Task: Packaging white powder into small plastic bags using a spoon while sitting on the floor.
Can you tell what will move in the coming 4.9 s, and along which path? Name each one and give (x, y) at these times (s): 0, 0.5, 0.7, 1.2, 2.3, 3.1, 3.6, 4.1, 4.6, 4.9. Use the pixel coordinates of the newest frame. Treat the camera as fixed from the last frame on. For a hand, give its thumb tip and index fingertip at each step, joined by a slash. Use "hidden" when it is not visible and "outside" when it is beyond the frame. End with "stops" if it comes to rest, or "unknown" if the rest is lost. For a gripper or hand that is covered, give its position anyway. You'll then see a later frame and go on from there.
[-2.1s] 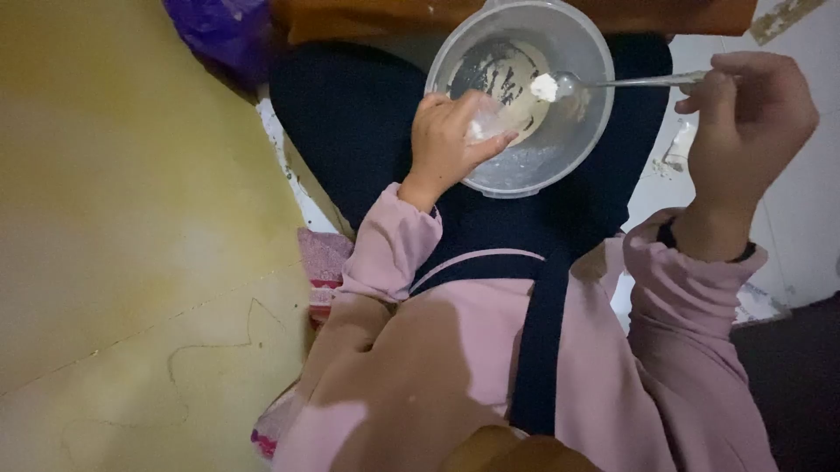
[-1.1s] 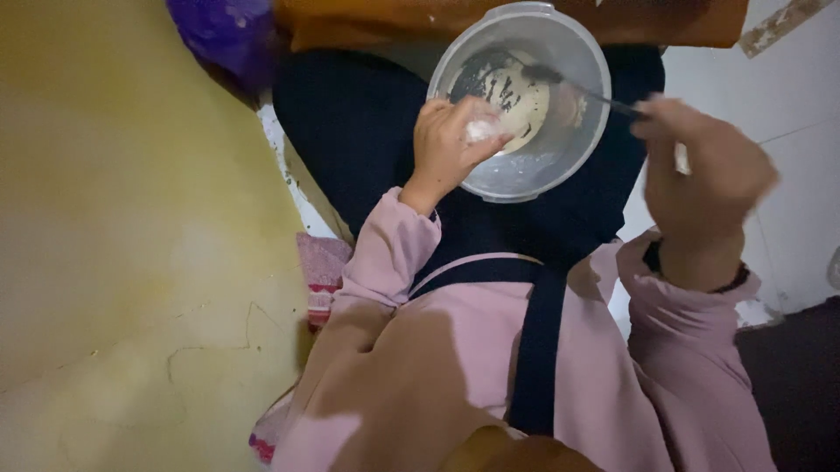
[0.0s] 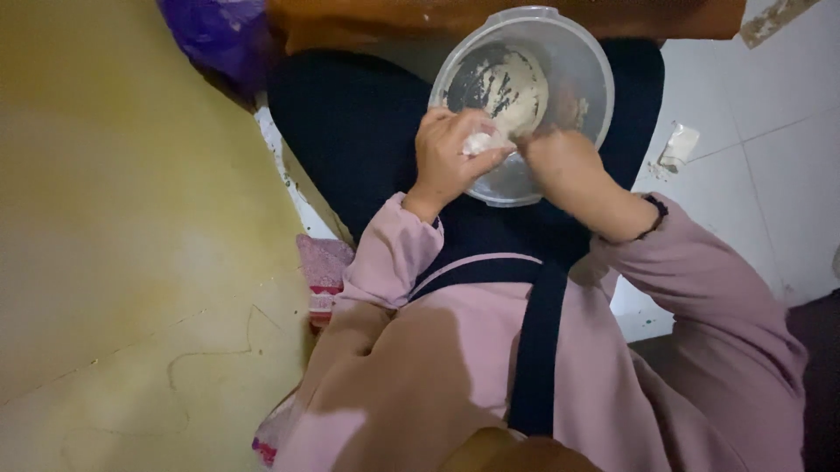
clear round plastic tub: (521, 106) (523, 107) (524, 109) (517, 109) outside outside outside outside (512, 16) (526, 88)
long metal spoon: hidden hidden hidden (589, 122) outside hidden hidden hidden hidden (578, 78)
small clear plastic bag of powder: (483, 140) (477, 153) (478, 153) (467, 139) (420, 22) outside outside outside (449, 31) (478, 100)
left hand: (515, 153)/(492, 133) (508, 161)/(481, 145) (506, 155)/(478, 146) (494, 142)/(477, 128) (464, 7)/(430, 4) outside outside outside (496, 28)/(463, 11) (511, 108)/(489, 88)
right hand: (537, 146)/(533, 149) (533, 121)/(523, 109) (536, 125)/(525, 116) (620, 104)/(632, 103) outside outside outside outside outside (599, 60)/(615, 49)

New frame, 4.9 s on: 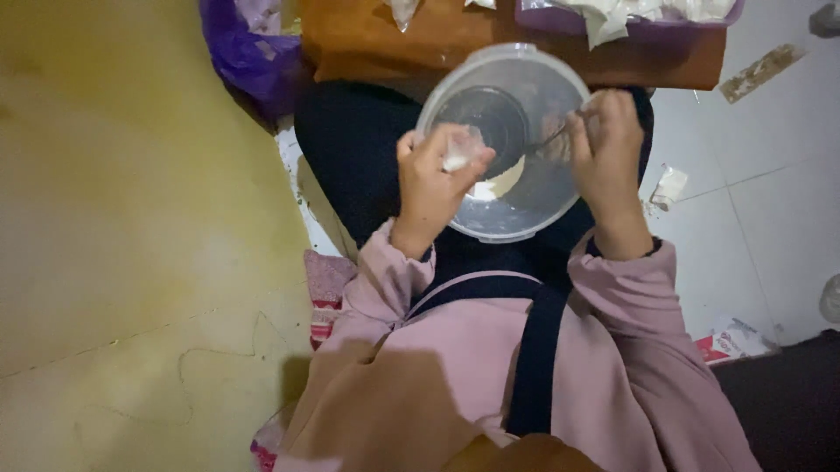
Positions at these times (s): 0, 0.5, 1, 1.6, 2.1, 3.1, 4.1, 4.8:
clear round plastic tub: (505, 142) (503, 144) (507, 141) (507, 142) (504, 140) (502, 135) (519, 157) (514, 148)
long metal spoon: (554, 135) (571, 131) hidden hidden (547, 122) (541, 151) hidden (519, 146)
small clear plastic bag of powder: (461, 149) (478, 161) (481, 163) (482, 165) (481, 157) (480, 144) (518, 212) (495, 181)
left hand: (490, 158)/(471, 140) (506, 164)/(481, 152) (503, 170)/(487, 154) (506, 174)/(489, 152) (502, 167)/(485, 148) (499, 157)/(481, 139) (529, 216)/(519, 194) (510, 186)/(497, 165)
right hand: (572, 121)/(586, 113) (589, 125)/(599, 137) (530, 127)/(534, 129) (528, 132)/(531, 104) (581, 104)/(593, 107) (552, 154)/(572, 146) (555, 134)/(558, 144) (535, 145)/(533, 136)

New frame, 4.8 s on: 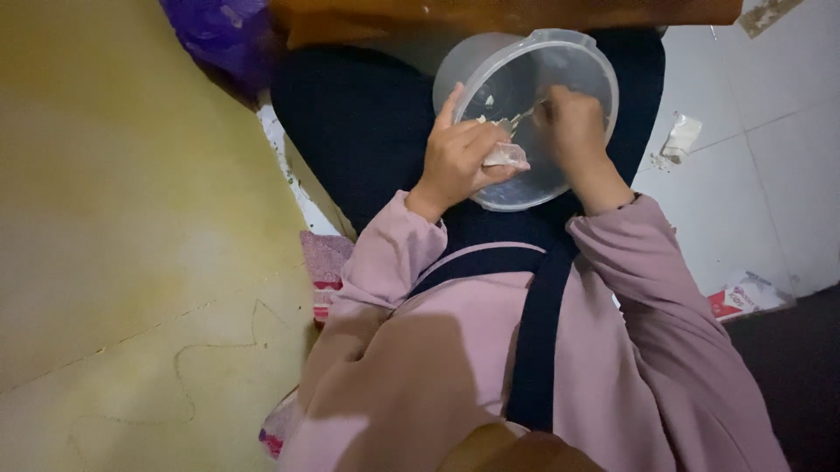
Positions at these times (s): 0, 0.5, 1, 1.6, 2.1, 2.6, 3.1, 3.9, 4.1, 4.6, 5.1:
long metal spoon: (528, 113) (522, 120) (588, 101) (646, 96) (601, 109) (612, 129) hidden hidden hidden (597, 115) (609, 119)
small clear plastic bag of powder: (505, 156) (504, 159) (491, 131) (501, 123) (498, 122) (494, 116) (502, 129) (506, 131) (504, 130) (502, 124) (501, 124)
left hand: (522, 161)/(508, 138) (523, 164)/(507, 143) (512, 143)/(497, 121) (521, 134)/(499, 112) (519, 135)/(501, 117) (512, 129)/(501, 109) (523, 142)/(504, 115) (527, 146)/(505, 118) (524, 144)/(502, 117) (523, 135)/(504, 110) (522, 136)/(503, 107)
right hand: (545, 110)/(543, 100) (544, 114)/(538, 106) (640, 83)/(636, 82) (729, 84)/(734, 77) (662, 92)/(670, 86) (655, 142)/(657, 151) (562, 98)/(562, 94) (538, 113)/(538, 111) (545, 116)/(544, 108) (643, 99)/(640, 102) (660, 110)/(661, 107)

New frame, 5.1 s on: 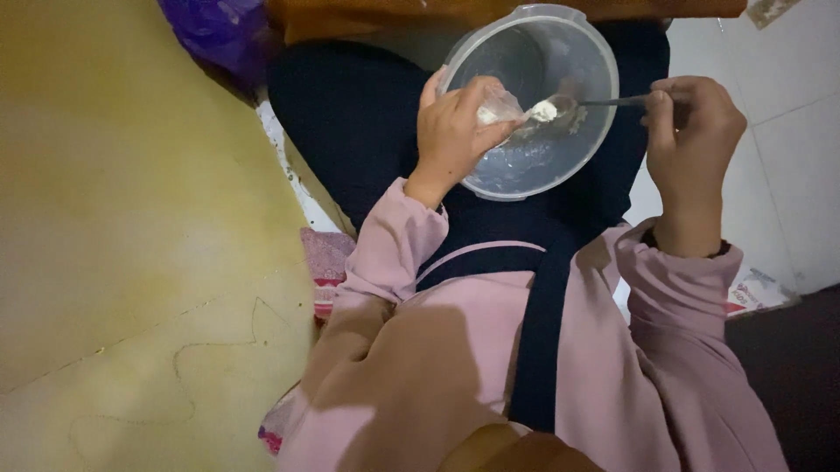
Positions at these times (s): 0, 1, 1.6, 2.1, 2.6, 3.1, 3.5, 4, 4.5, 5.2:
long metal spoon: (606, 102) (579, 114) (575, 107) (528, 113) (563, 107) (611, 99) (614, 94) (613, 94) (631, 76) (550, 129)
right hand: (659, 92)/(660, 89) (619, 104)/(625, 118) (597, 103)/(600, 97) (551, 104)/(546, 100) (563, 105)/(556, 95) (674, 84)/(676, 80) (674, 77)/(672, 79) (677, 75)/(681, 73) (736, 63)/(750, 54) (583, 121)/(586, 134)

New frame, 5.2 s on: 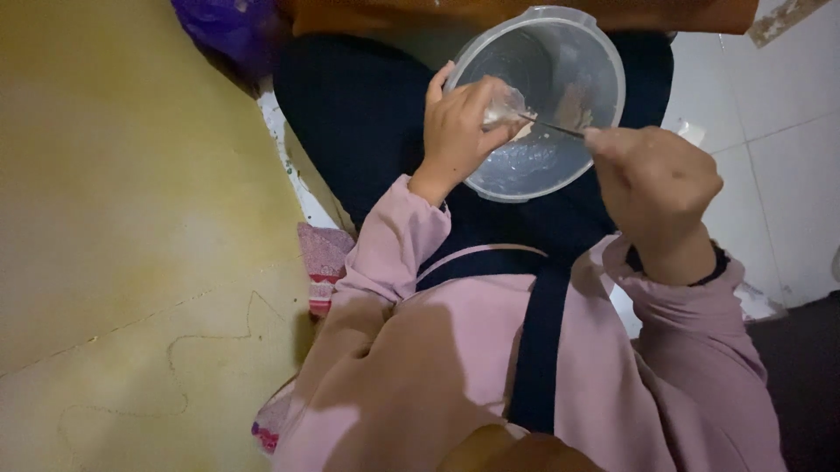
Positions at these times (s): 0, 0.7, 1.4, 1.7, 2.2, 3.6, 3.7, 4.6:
long metal spoon: (562, 130) (568, 104) (536, 107) (537, 116) (611, 107) (604, 96) (586, 112) hidden
right hand: (595, 123)/(597, 136) (598, 111)/(592, 111) (547, 116)/(540, 115) (558, 124)/(551, 107) (667, 96)/(667, 84) (678, 80)/(682, 79) (627, 106)/(634, 105) (583, 112)/(583, 89)

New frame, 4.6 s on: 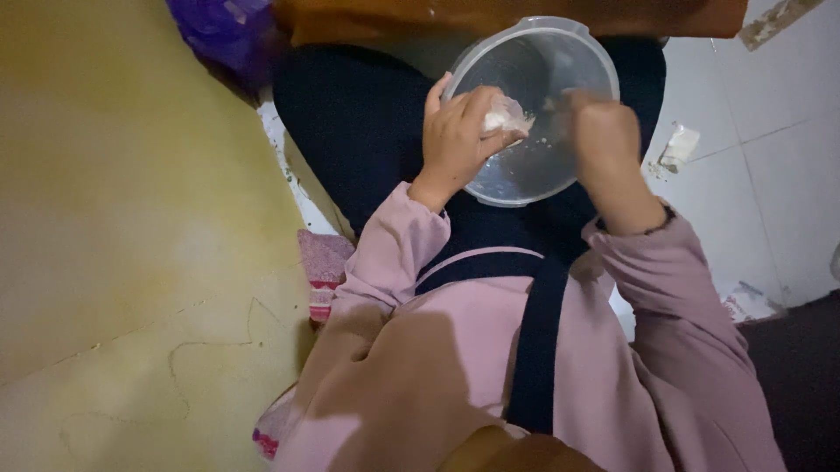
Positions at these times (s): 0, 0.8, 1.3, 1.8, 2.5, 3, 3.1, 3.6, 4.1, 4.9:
long metal spoon: hidden (531, 115) (601, 107) (611, 114) (634, 98) (578, 117) (549, 128) (609, 98) (533, 117) (540, 113)
small clear plastic bag of powder: (504, 117) (502, 115) (502, 111) (503, 111) (504, 115) (503, 113) (498, 110) (491, 103) (499, 116) (497, 113)
left hand: (526, 134)/(501, 97) (527, 134)/(500, 96) (525, 128)/(502, 94) (528, 131)/(501, 95) (524, 128)/(501, 96) (522, 123)/(498, 95) (518, 123)/(497, 102) (510, 112)/(497, 90) (526, 139)/(499, 97) (520, 127)/(494, 98)
right hand: (577, 117)/(576, 94) (543, 127)/(538, 123) (656, 94)/(653, 90) (659, 102)/(657, 97) (727, 81)/(724, 74) (609, 110)/(604, 108) (585, 127)/(580, 127) (670, 102)/(660, 122) (555, 111)/(551, 108) (570, 111)/(567, 93)

